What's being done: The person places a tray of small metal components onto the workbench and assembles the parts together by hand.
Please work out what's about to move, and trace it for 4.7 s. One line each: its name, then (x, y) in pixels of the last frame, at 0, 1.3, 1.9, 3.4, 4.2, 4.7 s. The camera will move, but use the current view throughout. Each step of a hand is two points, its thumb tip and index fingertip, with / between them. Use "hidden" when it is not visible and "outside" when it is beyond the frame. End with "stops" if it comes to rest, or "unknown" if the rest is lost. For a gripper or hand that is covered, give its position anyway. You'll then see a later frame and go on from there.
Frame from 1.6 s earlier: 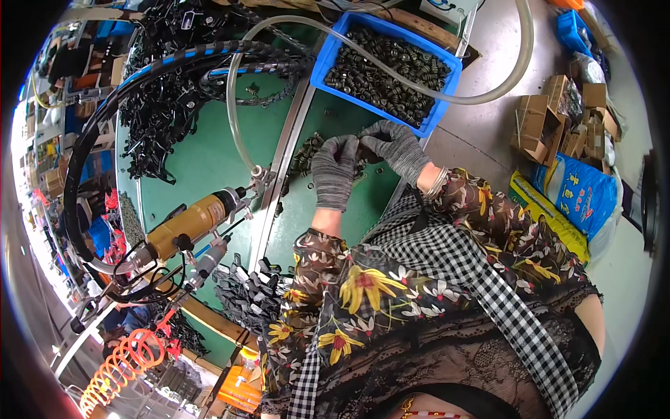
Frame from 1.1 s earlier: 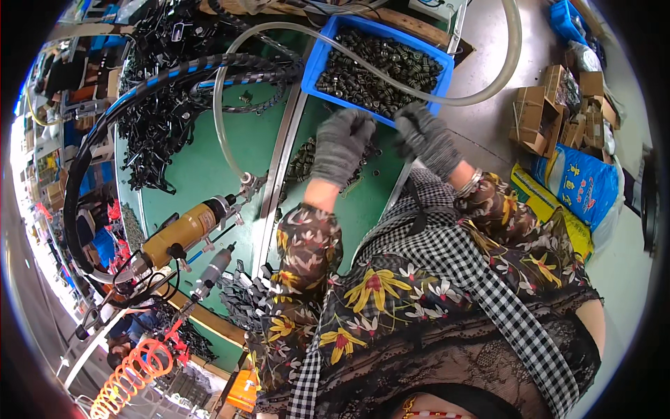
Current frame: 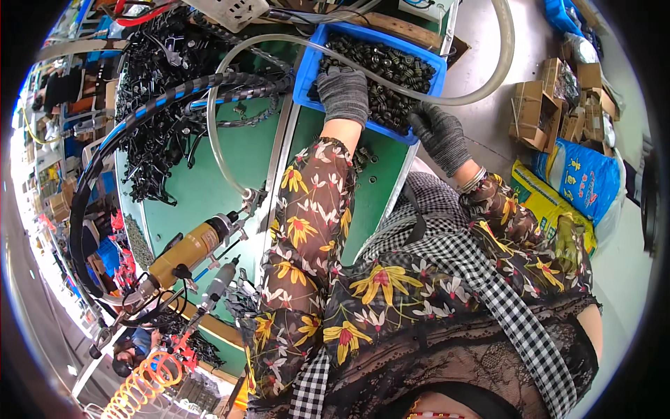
left hand: (356, 89)/(353, 80) (338, 177)/(335, 176) (338, 167)/(336, 164) (351, 168)/(345, 171) (358, 173)/(351, 170) (348, 167)/(341, 164)
right hand: (412, 119)/(415, 112) (369, 142)/(363, 134) (363, 151)/(356, 144) (358, 85)/(360, 75) (379, 158)/(380, 153) (378, 108)/(377, 100)

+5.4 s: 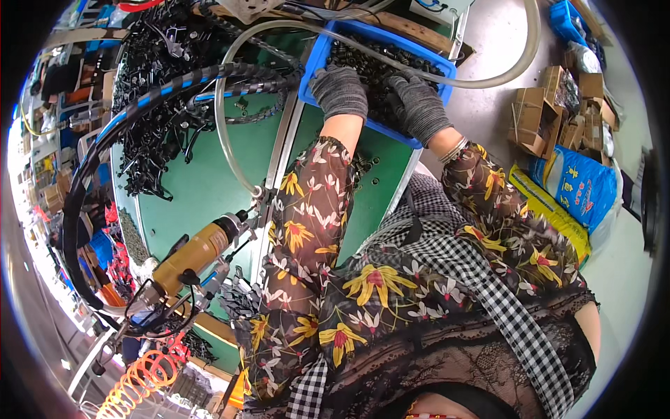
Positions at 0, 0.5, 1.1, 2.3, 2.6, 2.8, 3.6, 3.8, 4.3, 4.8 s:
left hand: (362, 89)/(346, 81) (355, 84)/(345, 81) (358, 87)/(345, 81) (361, 84)/(360, 86) (364, 81)/(361, 81) (359, 79)/(358, 80) (346, 130)/(340, 131) (347, 159)/(343, 157) (350, 180)/(344, 178) (347, 173)/(340, 169)
right hand: (395, 96)/(393, 80) (394, 98)/(394, 82) (394, 99)/(394, 85) (393, 101)/(394, 86) (391, 103)/(394, 86) (389, 102)/(391, 85) (377, 86)/(367, 80) (373, 85)/(364, 80) (370, 137)/(372, 130) (376, 79)/(370, 77)

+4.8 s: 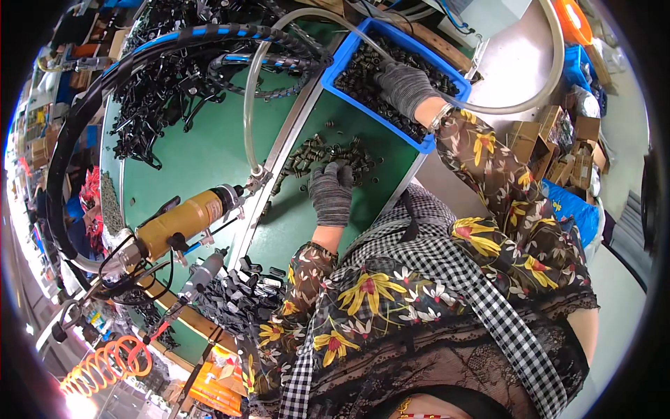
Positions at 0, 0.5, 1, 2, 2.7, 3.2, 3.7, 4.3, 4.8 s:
left hand: (346, 169)/(340, 164) (346, 164)/(342, 159) (350, 134)/(345, 130) (385, 130)/(387, 119) (441, 102)/(445, 91) (405, 66)/(400, 55) (402, 69)/(396, 60) (405, 70)/(403, 62) (422, 78)/(424, 73)
right hand: (390, 83)/(385, 80) (393, 85)/(386, 83) (388, 89)/(384, 82) (399, 139)/(400, 129) (453, 145)/(453, 140) (447, 149)/(447, 143) (448, 140)/(448, 134) (453, 96)/(453, 88) (438, 89)/(439, 72)

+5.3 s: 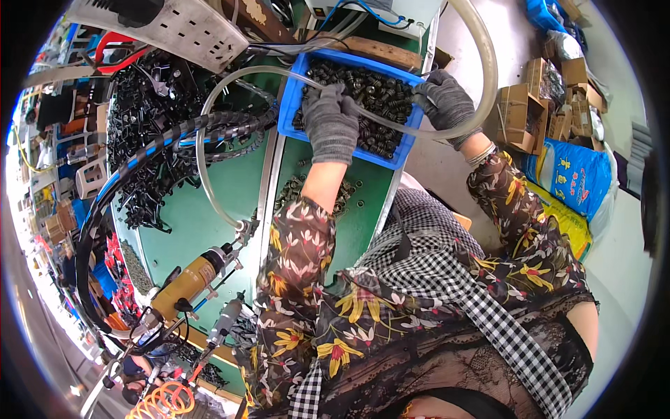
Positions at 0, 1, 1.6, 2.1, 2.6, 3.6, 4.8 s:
blue plastic tray of metal parts: (352, 107) (352, 107) (352, 107) (352, 107) (352, 107) (351, 106) (334, 113)
left hand: (349, 97)/(343, 86) (365, 80)/(362, 74) (334, 167)/(333, 167) (337, 79)/(331, 74) (339, 80)/(330, 75) (324, 131)/(319, 127) (328, 89)/(322, 84)
right hand: (422, 99)/(423, 92) (415, 104)/(415, 93) (445, 136)/(444, 127) (435, 143)/(435, 135) (431, 150)/(431, 142) (407, 62)/(403, 61) (399, 107)/(397, 99)

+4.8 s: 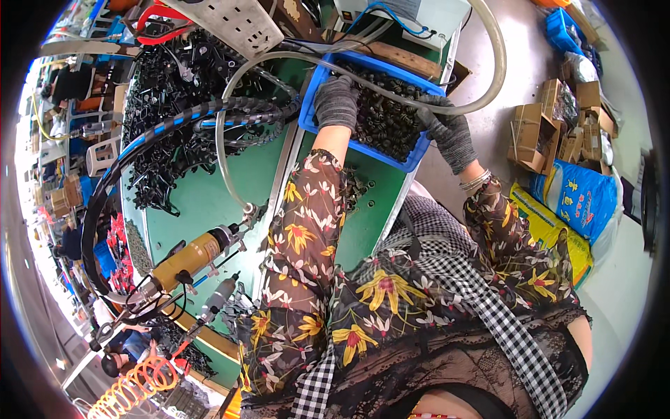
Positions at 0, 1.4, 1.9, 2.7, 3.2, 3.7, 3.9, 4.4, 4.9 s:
blue plastic tray of metal parts: (373, 108) (392, 106) stops
left hand: (367, 87)/(361, 82) (378, 120)/(375, 112) (372, 103)/(368, 93) (386, 70)/(379, 65) (350, 114)/(350, 111) (349, 103)/(344, 93) (350, 94)/(346, 89) stops
right hand: (434, 112)/(432, 105) (390, 88)/(390, 79) (392, 86)/(394, 77) (431, 118)/(432, 110) (429, 143)/(431, 128) (446, 106)/(446, 92) (443, 118)/(443, 104) (441, 155)/(437, 144) (432, 165)/(427, 156)

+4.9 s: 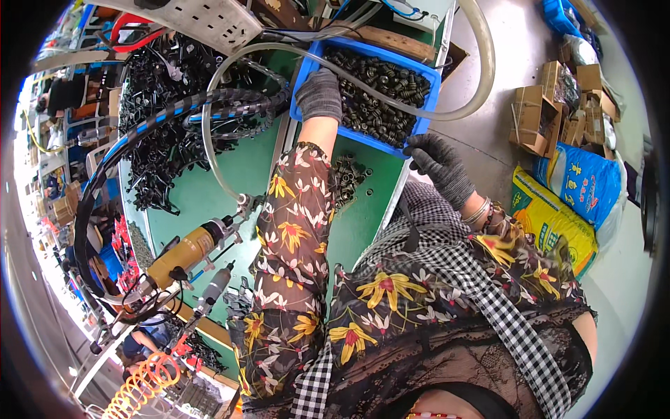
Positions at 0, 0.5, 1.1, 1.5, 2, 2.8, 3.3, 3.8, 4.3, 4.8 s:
small metal component: hidden (364, 157) (384, 160) (388, 153) (367, 154) (372, 162) (380, 193) (386, 185) (386, 178) (381, 171)
left hand: (325, 81)/(325, 81) (361, 162)/(357, 154) (324, 81)/(324, 85) (330, 88)/(325, 94) (360, 158)/(363, 163) (368, 168)/(366, 161) (366, 204)/(362, 193) (342, 155)/(336, 147) (358, 149)/(348, 141) (365, 160)/(359, 154)
right hand: (417, 152)/(411, 142) (373, 160)/(372, 142) (391, 166)/(392, 159) (396, 155)/(397, 146) (373, 153)/(370, 146) (380, 167)/(379, 161) (384, 198)/(385, 191) (392, 188)/(390, 180) (391, 183)/(390, 175) (389, 176)/(387, 168)

